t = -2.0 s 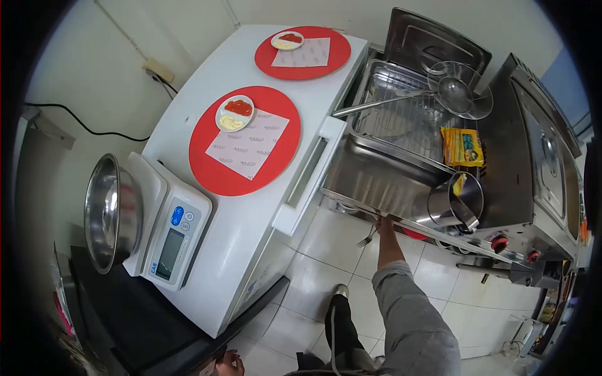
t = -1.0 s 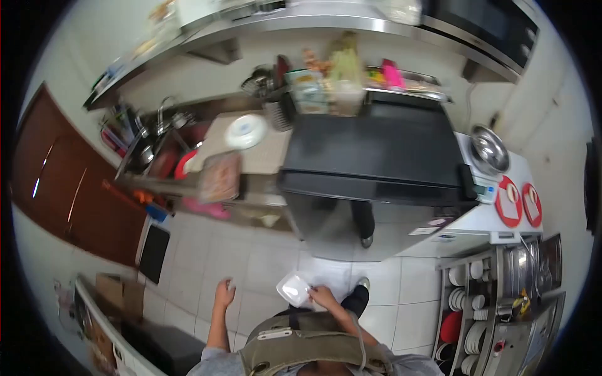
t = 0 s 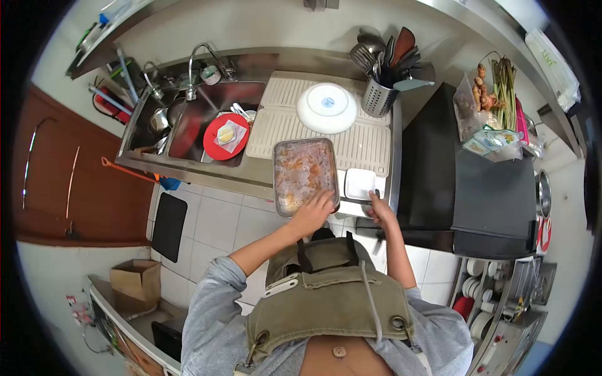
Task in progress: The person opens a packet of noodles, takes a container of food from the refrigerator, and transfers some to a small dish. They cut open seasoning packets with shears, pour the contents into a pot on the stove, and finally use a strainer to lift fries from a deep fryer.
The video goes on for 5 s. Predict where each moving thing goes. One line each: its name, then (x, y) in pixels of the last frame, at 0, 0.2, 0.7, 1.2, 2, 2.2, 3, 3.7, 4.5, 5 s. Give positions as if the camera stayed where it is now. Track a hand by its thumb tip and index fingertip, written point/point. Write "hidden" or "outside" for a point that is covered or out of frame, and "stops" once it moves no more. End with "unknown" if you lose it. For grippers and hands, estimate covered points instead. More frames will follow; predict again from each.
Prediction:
metal fork: (379, 237) (377, 217) (336, 191) (323, 193) (342, 195) (327, 196) (327, 194) (349, 196) (389, 202) (365, 180)
translucent plastic lid: (306, 176) (297, 157) (220, 132) (206, 136) (206, 146) (208, 147) (210, 144) (219, 140) (220, 143) (219, 146)
left hand: (328, 211)/(328, 203) (302, 177)/(300, 175) (176, 128)/(185, 123) (162, 139)/(169, 132) (166, 149)/(172, 144) (166, 148)/(172, 145) (172, 141)/(177, 137) (180, 135)/(186, 132) (182, 138)/(189, 134) (179, 141)/(187, 138)
right hand: (371, 192)/(370, 204) (388, 190)/(379, 196) (350, 191)/(346, 191) (336, 192)/(333, 191) (356, 192)/(353, 192) (337, 192)/(334, 191) (343, 193)/(340, 190) (366, 197)/(364, 193) (405, 207)/(405, 203) (372, 176)/(373, 175)

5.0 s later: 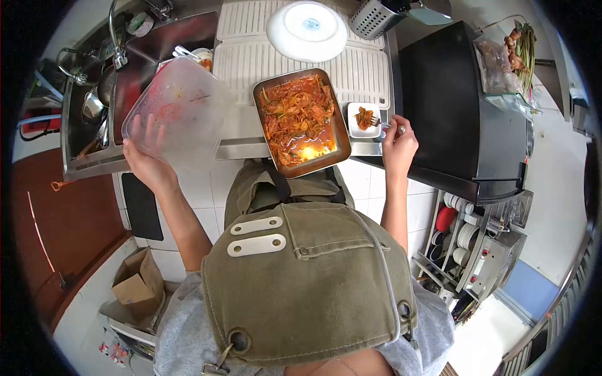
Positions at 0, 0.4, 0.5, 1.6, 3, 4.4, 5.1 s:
metal fork: (387, 126) (393, 128) (377, 135) (337, 137) (384, 145) (342, 140) (317, 142)
translucent plastic lid: (177, 113) (167, 120) (167, 120) (166, 114) (176, 109) (172, 118) (172, 117)
left hand: (124, 140)/(133, 127) (121, 153)/(127, 139) (121, 153)/(126, 140) (119, 140)/(125, 126) (125, 133)/(132, 120) (123, 146)/(129, 133) (124, 143)/(129, 130)
right hand: (396, 123)/(396, 119) (412, 127)/(408, 122) (392, 131)/(388, 127) (360, 141)/(356, 137) (405, 153)/(403, 147) (364, 134)/(360, 132) (341, 137)/(336, 133)

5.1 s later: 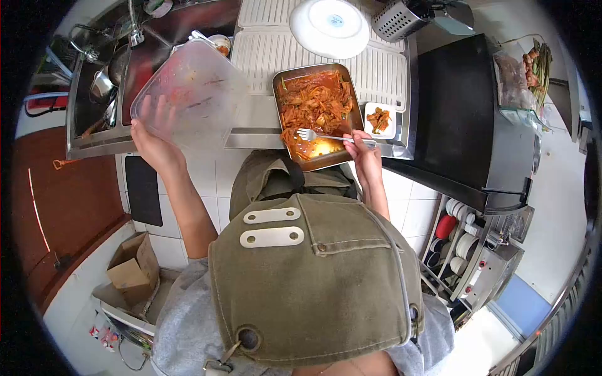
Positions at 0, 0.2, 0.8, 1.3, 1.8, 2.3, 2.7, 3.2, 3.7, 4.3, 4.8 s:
metal fork: (334, 138) (339, 138) (412, 147) (411, 136) (387, 136) (366, 154) (399, 182) (405, 190) (384, 185) (439, 244) (444, 252)
rectangular metal tray of kimchi: (318, 117) (318, 117) (318, 117) (318, 117) (318, 117) (318, 117) (318, 117) (318, 117) (320, 115) (313, 118) (306, 114)
translucent plastic lid: (189, 98) (187, 99) (197, 92) (202, 87) (213, 78) (283, 74) (325, 113) (322, 113) (326, 111) (319, 118) (315, 121)
black refrigerator door: (503, 201) (503, 201) (503, 201) (503, 201) (503, 201) (503, 201) (503, 201) (503, 201) (503, 201) (476, 199) (474, 208)
left hand: (135, 120)/(142, 108) (134, 121)/(141, 109) (138, 115)/(148, 102) (142, 109)/(152, 95) (165, 104)/(176, 95) (294, 115)/(285, 113) (362, 162)/(358, 154) (362, 161)/(360, 152) (334, 139)/(328, 124) (295, 161)/(300, 154) (287, 156)/(282, 147)
right hand: (359, 135)/(354, 131) (366, 137)/(361, 133) (428, 157)/(426, 150) (429, 149)/(427, 144) (406, 147)/(401, 143) (415, 169)/(395, 161) (442, 199)/(429, 195) (432, 167)/(422, 172) (367, 147)/(370, 151) (483, 206)/(492, 206) (481, 214)/(487, 212)

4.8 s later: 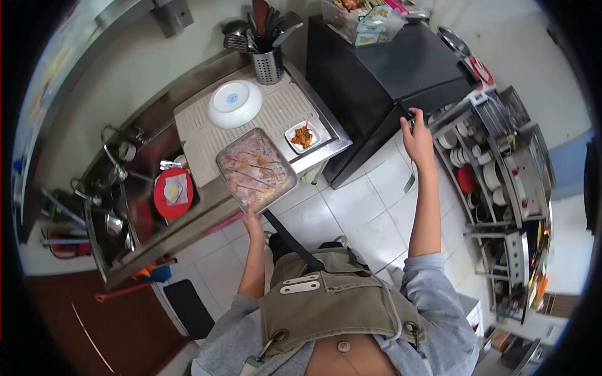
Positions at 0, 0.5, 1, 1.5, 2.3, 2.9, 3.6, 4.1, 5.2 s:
small white square dish: (302, 136) (302, 136) (302, 136) (302, 136) (302, 136) (302, 136) (302, 136) (302, 136) (320, 137)
metal fork: (411, 177) (433, 188) (482, 225) (497, 220) (488, 220) (477, 220) (178, 187) hidden hidden
rectangular metal tray of kimchi: (256, 171) (251, 186) (350, 202) (377, 154) hidden hidden hidden hidden hidden
translucent plastic lid: (256, 169) (254, 185) (356, 199) (381, 150) hidden hidden hidden hidden hidden
black refrigerator door: (404, 122) (421, 132) (463, 150) (467, 157) (468, 163) (456, 153) hidden hidden (411, 129)
left hand: (250, 203)/(249, 201) (249, 221)/(248, 214) (335, 217)/(332, 215) (371, 160)/(368, 162) (370, 145)/(362, 146) (301, 256)/(296, 255) (229, 298)/(233, 298) (243, 313)/(247, 311) (333, 149)/(322, 114)
right hand: (404, 118)/(411, 113) (424, 145)/(431, 138) (496, 214)/(497, 205) (520, 220)/(518, 215) (517, 222)/(521, 218) (493, 205)/(501, 195) (199, 184)/(196, 187) (190, 205)/(191, 207) (409, 186)/(417, 172)

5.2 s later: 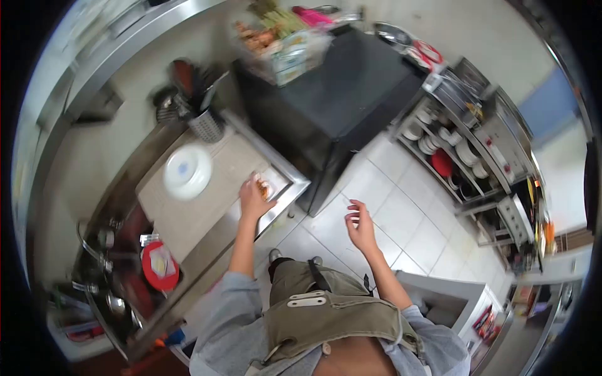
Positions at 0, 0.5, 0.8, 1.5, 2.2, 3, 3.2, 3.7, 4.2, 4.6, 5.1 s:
small white square dish: (264, 187) (275, 196) (340, 241) (405, 346) outside outside stops
left hand: (272, 200)/(251, 174) (277, 210)/(276, 179) (331, 251)/(356, 230) (395, 348)/(420, 349) outside (372, 353)/(368, 351) (369, 350)/(367, 349) (360, 333)/(356, 328) (320, 46)/(326, 35) outside outside
right hand: (347, 218)/(352, 202) (359, 251)/(366, 243) (330, 296)/(327, 295) (342, 374)/(342, 369) (341, 370)/(339, 366) outside outside (400, 337)/(398, 330) (355, 262)/(354, 255) (361, 237)/(364, 236) (367, 240)/(370, 240)

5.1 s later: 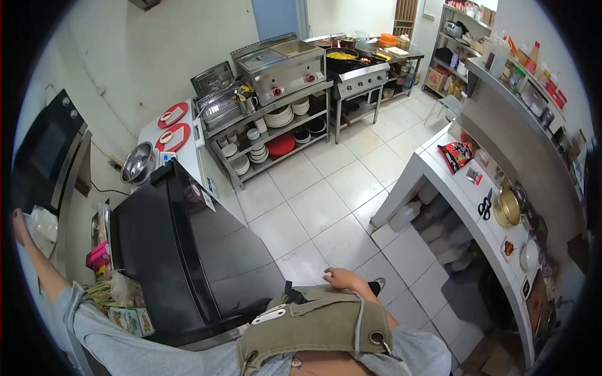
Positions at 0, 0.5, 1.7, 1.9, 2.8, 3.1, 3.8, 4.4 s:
white paper tissue: (38, 224) (251, 21) (517, 267) (518, 254) (514, 255) (515, 270) (509, 266) (506, 272)
right hand: (324, 277)/(326, 271) (346, 245)/(362, 217) (518, 263)/(522, 258) (517, 260)/(519, 251) (515, 262)/(514, 253) (517, 261)/(515, 255) (513, 257)/(511, 257) (511, 259)/(510, 256)

